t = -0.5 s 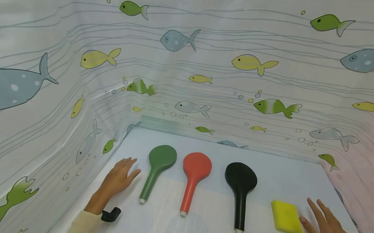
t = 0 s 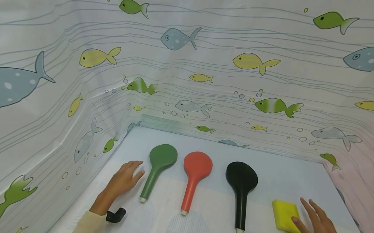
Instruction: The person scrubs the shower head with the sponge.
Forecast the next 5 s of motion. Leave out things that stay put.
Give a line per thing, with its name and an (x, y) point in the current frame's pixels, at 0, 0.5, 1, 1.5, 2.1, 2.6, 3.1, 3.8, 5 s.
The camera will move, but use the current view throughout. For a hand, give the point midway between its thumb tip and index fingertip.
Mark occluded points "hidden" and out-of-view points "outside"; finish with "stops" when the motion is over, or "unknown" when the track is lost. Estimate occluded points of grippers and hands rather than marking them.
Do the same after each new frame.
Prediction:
green shower head: (159, 165) (159, 165) (159, 165) (159, 165) (159, 165) (159, 165) (158, 165) (159, 165) (171, 162)
yellow sponge: (286, 215) (286, 215) (286, 215) (286, 215) (286, 215) (286, 215) (282, 213) (283, 213) (280, 205)
left hand: (139, 168) (143, 171) (146, 174) (148, 178) (149, 178) (149, 178) (149, 178) (150, 176) (160, 174)
right hand: (296, 208) (288, 209) (280, 213) (276, 218) (278, 220) (279, 218) (279, 218) (281, 217) (277, 209)

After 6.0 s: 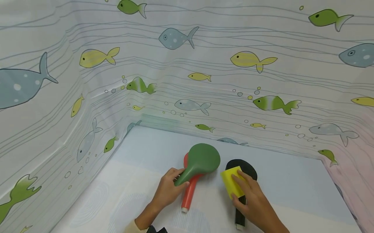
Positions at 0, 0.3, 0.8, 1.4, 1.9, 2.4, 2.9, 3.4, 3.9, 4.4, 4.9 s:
green shower head: (197, 166) (204, 168) (211, 162) (209, 176) (211, 177) (209, 178) (221, 163) (215, 182) (215, 182) (226, 166) (211, 186)
yellow sponge: (233, 182) (221, 178) (209, 181) (225, 173) (261, 167) (224, 175) (213, 178) (234, 169) (261, 163) (211, 178) (216, 171)
left hand: (184, 177) (191, 179) (196, 182) (196, 186) (193, 189) (197, 188) (198, 190) (198, 192) stops
right hand: (230, 187) (218, 185) (206, 190) (223, 181) (258, 171) (222, 184) (211, 188) (233, 174) (257, 168) (211, 188) (215, 180)

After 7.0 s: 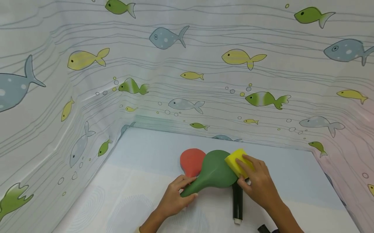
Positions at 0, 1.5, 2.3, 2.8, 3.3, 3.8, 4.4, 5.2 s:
green shower head: (210, 175) (206, 162) (209, 171) (211, 174) (211, 174) (215, 182) (222, 198) (218, 187)
yellow sponge: (238, 163) (210, 178) (240, 164) (251, 159) (247, 166) (249, 164) (246, 171) (248, 167)
left hand: (194, 188) (191, 183) (191, 185) (192, 188) (192, 187) (193, 192) (198, 204) (199, 199)
right hand: (238, 169) (208, 192) (240, 170) (254, 159) (249, 167) (251, 164) (248, 167) (250, 163)

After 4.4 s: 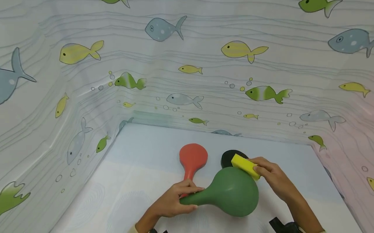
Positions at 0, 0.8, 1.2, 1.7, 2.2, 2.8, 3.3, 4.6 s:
green shower head: (221, 194) (217, 183) (217, 183) (216, 183) (208, 184) (211, 177) (207, 178) (201, 172)
yellow sponge: (245, 166) (248, 163) (243, 162) (229, 163) (220, 172) (234, 157) (221, 164) (217, 179)
left hand: (197, 200) (198, 195) (197, 193) (196, 191) (196, 191) (193, 192) (191, 190) (192, 188)
right hand: (248, 163) (249, 158) (244, 159) (228, 169) (221, 178) (232, 163) (220, 173) (217, 189)

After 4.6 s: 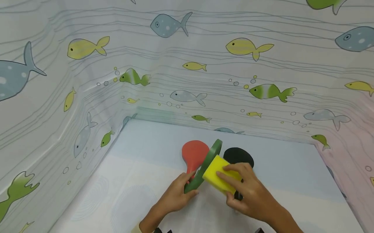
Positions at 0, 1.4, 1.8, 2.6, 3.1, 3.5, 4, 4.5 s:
green shower head: (204, 168) (202, 164) (200, 164) (202, 167) (203, 171) (203, 172) (201, 172) (205, 176)
yellow sponge: (220, 174) (207, 199) (219, 181) (214, 176) (230, 165) (238, 155) (212, 175) (224, 164)
left hand: (194, 183) (190, 174) (191, 178) (192, 179) (194, 179) (194, 180) (194, 181) (195, 183)
right hand: (219, 184) (208, 207) (219, 192) (214, 186) (231, 173) (236, 166) (213, 185) (226, 172)

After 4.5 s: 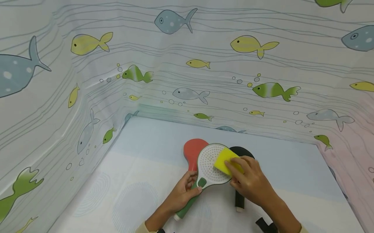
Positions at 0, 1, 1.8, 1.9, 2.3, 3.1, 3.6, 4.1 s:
green shower head: (207, 174) (209, 183) (213, 182) (213, 182) (212, 182) (202, 177) (196, 175) (196, 173)
yellow sponge: (227, 162) (213, 168) (244, 152) (230, 160) (218, 164) (236, 161) (216, 174) (219, 175)
left hand: (197, 181) (200, 186) (201, 188) (202, 188) (201, 188) (195, 181) (192, 175) (189, 171)
right hand: (229, 170) (212, 179) (239, 160) (228, 169) (216, 174) (235, 169) (216, 185) (218, 185)

